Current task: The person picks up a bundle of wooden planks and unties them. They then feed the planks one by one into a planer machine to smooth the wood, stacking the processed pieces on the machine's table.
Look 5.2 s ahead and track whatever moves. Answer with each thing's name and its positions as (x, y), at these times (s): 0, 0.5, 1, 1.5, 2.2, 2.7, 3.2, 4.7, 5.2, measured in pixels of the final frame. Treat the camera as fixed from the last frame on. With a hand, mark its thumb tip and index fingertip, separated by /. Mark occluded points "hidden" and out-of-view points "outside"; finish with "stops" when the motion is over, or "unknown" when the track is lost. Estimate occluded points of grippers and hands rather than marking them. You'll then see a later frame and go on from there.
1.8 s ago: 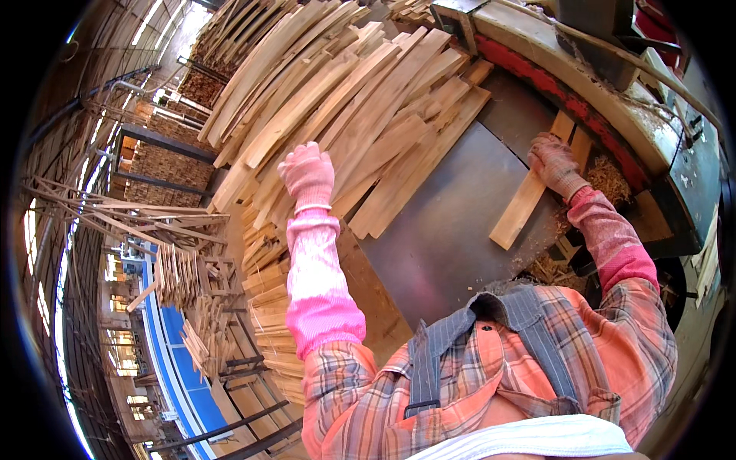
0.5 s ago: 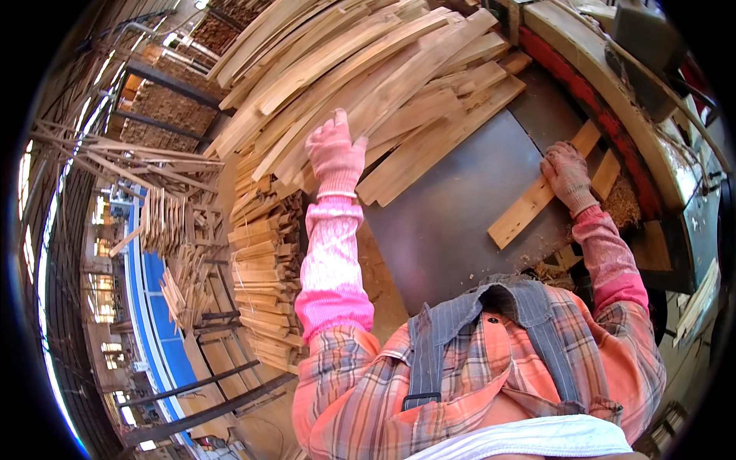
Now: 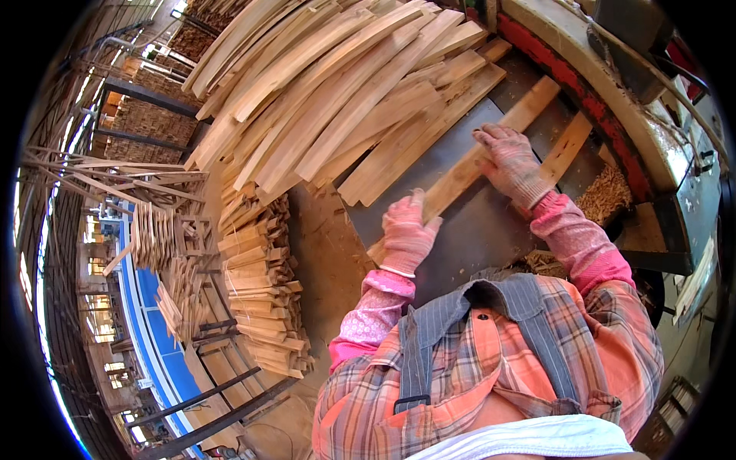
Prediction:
wooden plank: (466, 170) (499, 187) (520, 178) (558, 156) (558, 156) hidden hidden hidden hidden
wooden plank: (374, 92) (386, 71) (394, 72) (477, 171) (525, 176) (551, 160) (572, 144) hidden hidden
wooden plank: (425, 136) (425, 136) (425, 136) (425, 136) (434, 129) (454, 125) (515, 183) hidden hidden
wooden plank: hidden hidden hidden hidden hidden hidden (447, 128) (544, 148) (570, 145)
wooden plank: (385, 115) (385, 115) (385, 115) (385, 115) (385, 115) (385, 115) (385, 115) (385, 115) (417, 156)
left hand: (440, 222)/(419, 192) (328, 146)/(318, 131) (355, 153)/(334, 143) (430, 221)/(418, 203) (391, 185)/(362, 160) (421, 206)/(393, 184) (403, 196)/(387, 170) (291, 205)/(293, 205) (363, 211)/(330, 183)
right hand: (481, 159)/(480, 136) (518, 150)/(523, 145) (548, 127)/(551, 122) (473, 166)/(469, 143) (539, 131)/(542, 126) (521, 151)/(521, 139) (512, 158)/(519, 154) (509, 126)/(513, 121) (416, 173)/(398, 160)

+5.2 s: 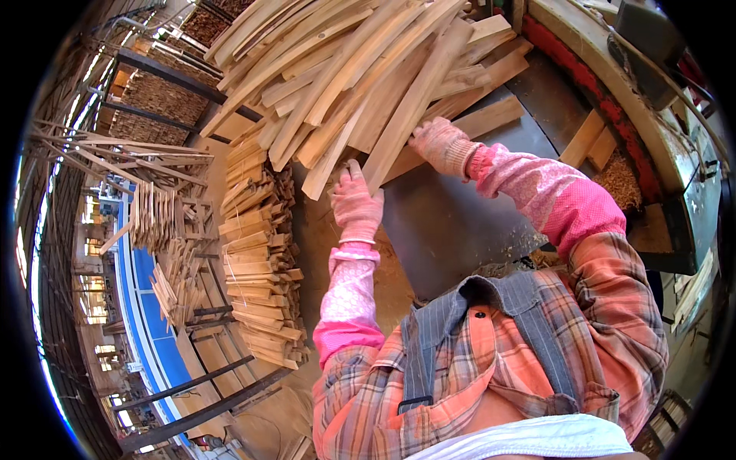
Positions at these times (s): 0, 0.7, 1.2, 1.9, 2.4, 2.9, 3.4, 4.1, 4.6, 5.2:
wooden plank: (454, 135) (483, 142) (546, 154) (581, 134) hidden hidden hidden hidden hidden hidden
wooden plank: (416, 101) (445, 95) (472, 113) (517, 153) (547, 150) (562, 144) (562, 144) hidden hidden hidden
wooden plank: hidden hidden hidden (399, 63) (403, 60) (501, 119) (529, 148) (568, 139) (568, 139) hidden
wooden plank: hidden hidden hidden hidden (399, 46) (399, 46) (385, 59) (499, 138) (553, 135) (587, 114)
wooden plank: hidden hidden hidden hidden hidden (348, 68) (348, 68) (348, 68) (351, 60) (504, 85)
left hand: (385, 192)/(354, 160) (393, 163)/(396, 149) (406, 182)/(425, 181) (346, 136)/(309, 128) (353, 151)/(318, 136) (444, 195)/(428, 171) (368, 121)/(331, 97) (452, 160)/(437, 156) (308, 143)/(285, 120) (428, 159)/(408, 135)
right hand: (440, 158)/(424, 144) (463, 139)/(465, 130) (550, 128)/(553, 122) (513, 135)/(523, 135) (560, 114)/(563, 110) (542, 118)/(541, 104) (523, 135)/(527, 133) (472, 160)/(475, 152) (551, 111)/(556, 107) (553, 138)/(556, 127)

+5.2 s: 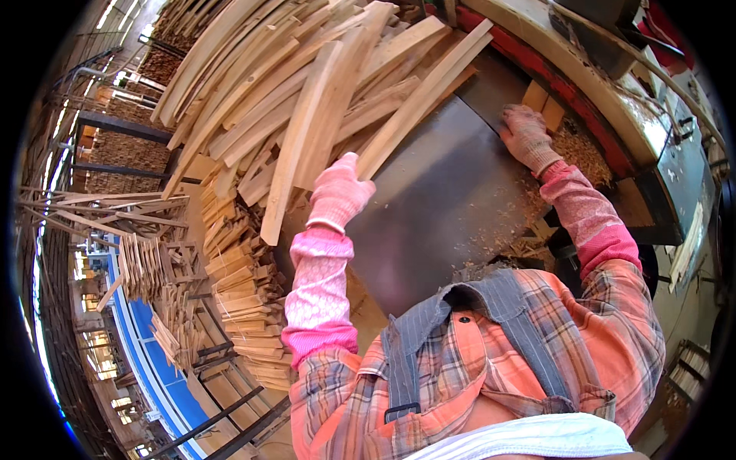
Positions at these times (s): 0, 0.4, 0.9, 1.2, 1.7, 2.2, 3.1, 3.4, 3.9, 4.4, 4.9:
wooden plank: (420, 101) (407, 127) (404, 128) (408, 130) (439, 166) (493, 158) (528, 136) (541, 132) (541, 132) hidden hidden
wooden plank: (388, 133) (388, 133) (455, 147) (487, 142) (519, 121) hidden hidden hidden hidden hidden hidden
wooden plank: (297, 138) (297, 138) (297, 138) (297, 138) (297, 138) (297, 138) (297, 135) (377, 137) (447, 167) (505, 153) (539, 145)
wooden plank: hidden hidden hidden hidden hidden hidden (310, 134) (310, 134) (310, 134) (307, 121) (465, 141)
left hand: (370, 185)/(349, 163) (372, 169)/(356, 168) (368, 166)/(362, 166) (372, 164)/(369, 164) (420, 179)/(406, 176) (279, 439)/(309, 375) (286, 207)/(276, 200) (344, 197)/(341, 190) (351, 190)/(324, 169) (289, 201)/(279, 193) (425, 218)/(410, 200)
right hand: (503, 129)/(505, 117) (481, 150)/(478, 140) (447, 157)/(444, 149) (464, 147)/(468, 141) (444, 153)/(444, 142) (499, 114)/(504, 108) (513, 129)/(511, 115) (480, 146)/(476, 131) (436, 170)/(436, 163) (512, 122)/(512, 116) (428, 165)/(426, 149)

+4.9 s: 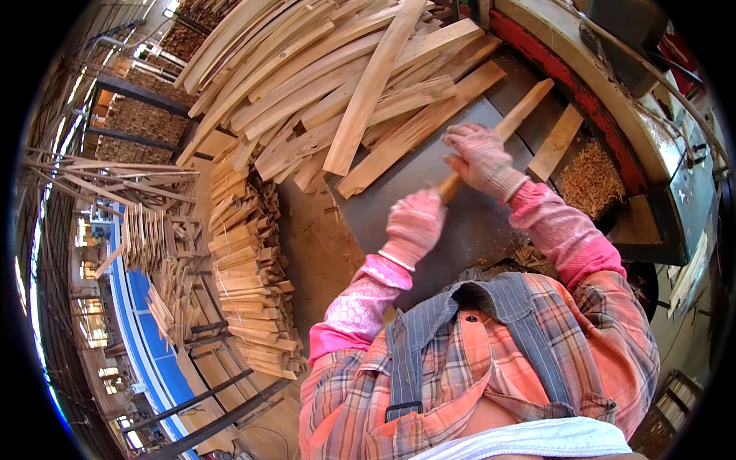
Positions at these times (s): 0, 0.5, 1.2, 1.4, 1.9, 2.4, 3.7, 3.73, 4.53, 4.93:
wooden plank: (495, 138) (530, 167) (572, 141) (572, 141) hidden hidden hidden hidden hidden hidden
wooden plank: (370, 86) (384, 67) (489, 171) (523, 175) (550, 160) (550, 160) hidden hidden hidden hidden
wooden plank: (362, 121) (362, 121) (362, 121) (360, 119) (454, 133) (525, 173) hidden hidden hidden hidden
wooden plank: (423, 127) (423, 127) (423, 127) (423, 127) (423, 127) (441, 117) (561, 169) (561, 169) hidden hidden
wooden plank: hidden hidden (392, 70) (392, 70) (392, 70) (392, 70) (407, 68) (407, 68) (508, 136) (534, 180)
left hand: (445, 211)/(432, 191) (362, 148)/(331, 122) (413, 167)/(404, 144) (306, 157)/(295, 127) (417, 189)/(394, 163) (395, 181)/(371, 157) (360, 124)/(338, 106) (359, 126)/(338, 108) (458, 206)/(434, 182) (339, 183)/(318, 172)
right hand: (454, 159)/(453, 143) (526, 144)/(530, 140) (493, 155)/(497, 149) (528, 141)/(531, 137) (504, 145)/(501, 124) (527, 142)/(530, 134) (556, 121)/(558, 114) (556, 122)/(558, 115) (475, 158)/(475, 143) (533, 152)/(535, 148)

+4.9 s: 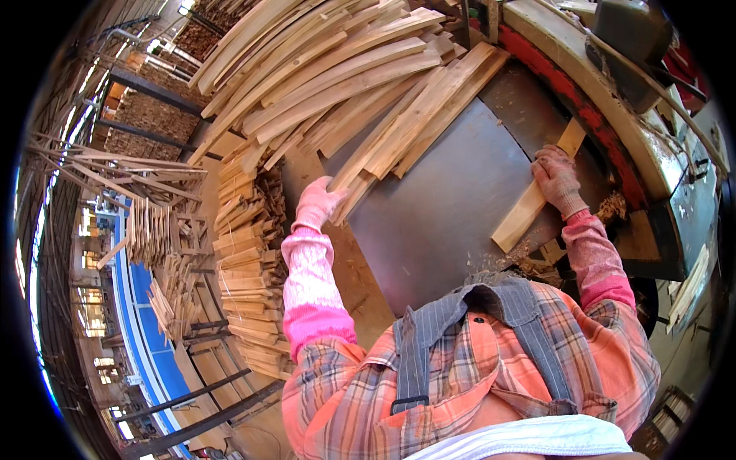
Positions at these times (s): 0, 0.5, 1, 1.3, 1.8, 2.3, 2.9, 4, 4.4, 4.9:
wooden plank: (535, 193) (578, 172) (578, 172) hidden hidden hidden hidden hidden hidden hidden
wooden plank: (385, 132) (395, 129) (501, 197) (537, 205) (578, 175) (578, 175) hidden hidden hidden hidden
wooden plank: (425, 112) (425, 112) (425, 112) (450, 95) (502, 186) (545, 190) (578, 168) hidden hidden hidden
wooden plank: (451, 112) (451, 112) (451, 112) (451, 112) (451, 112) (459, 116) (513, 162) (592, 170) hidden hidden
wooden plank: hidden hidden (393, 142) (393, 142) (393, 142) (393, 142) (393, 142) (500, 196) (530, 194) (533, 166)
wooden plank: hidden hidden hidden hidden hidden hidden (340, 93) (328, 86) (351, 96) (448, 178)
left hand: (346, 189)/(326, 178) (357, 212)/(329, 192) (449, 197)/(426, 164) (414, 169)/(397, 150) (450, 193)/(438, 178) (435, 181)/(416, 156) (462, 235)/(453, 203) (257, 116)/(248, 131) (285, 140)/(289, 148) (391, 216)/(394, 214)
right hand: (537, 166)/(539, 162) (505, 172)/(505, 162) (497, 179)/(503, 176) (542, 169)/(546, 167) (508, 168)/(509, 157) (543, 151)/(545, 141) (501, 168)/(506, 163) (531, 161)/(535, 158) (556, 146)/(559, 141) (464, 177)/(470, 171)

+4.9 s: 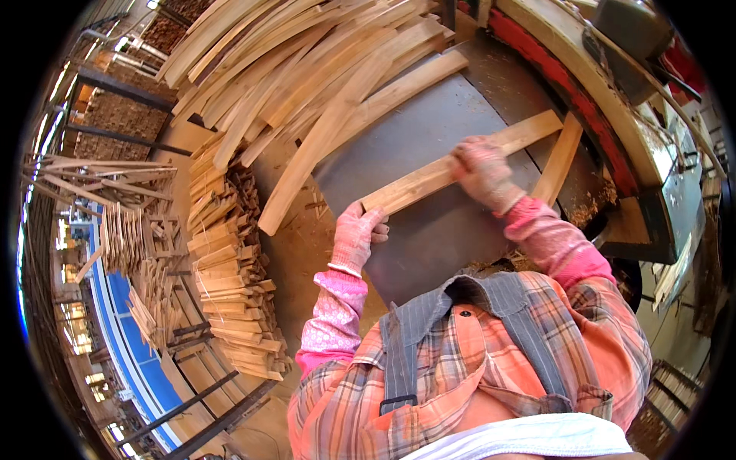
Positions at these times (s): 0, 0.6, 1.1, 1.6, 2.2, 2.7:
wooden plank: (449, 169) (494, 177) (531, 174) (563, 155) (563, 155) hidden
wooden plank: (322, 138) (325, 130) (355, 131) (457, 171) (523, 199) (538, 197)
wooden plank: (397, 94) (397, 94) (397, 94) (397, 94) (400, 114) (500, 168)
left hand: (377, 209)/(379, 206) (298, 215)/(270, 192) (323, 204)/(322, 201) (391, 191)/(379, 169) (370, 186)/(344, 164) (325, 99)/(304, 81)
right hand: (453, 164)/(459, 158) (490, 158)/(495, 155) (529, 143)/(532, 138) (450, 155)/(455, 147) (516, 149)/(521, 142) (499, 150)/(507, 148)

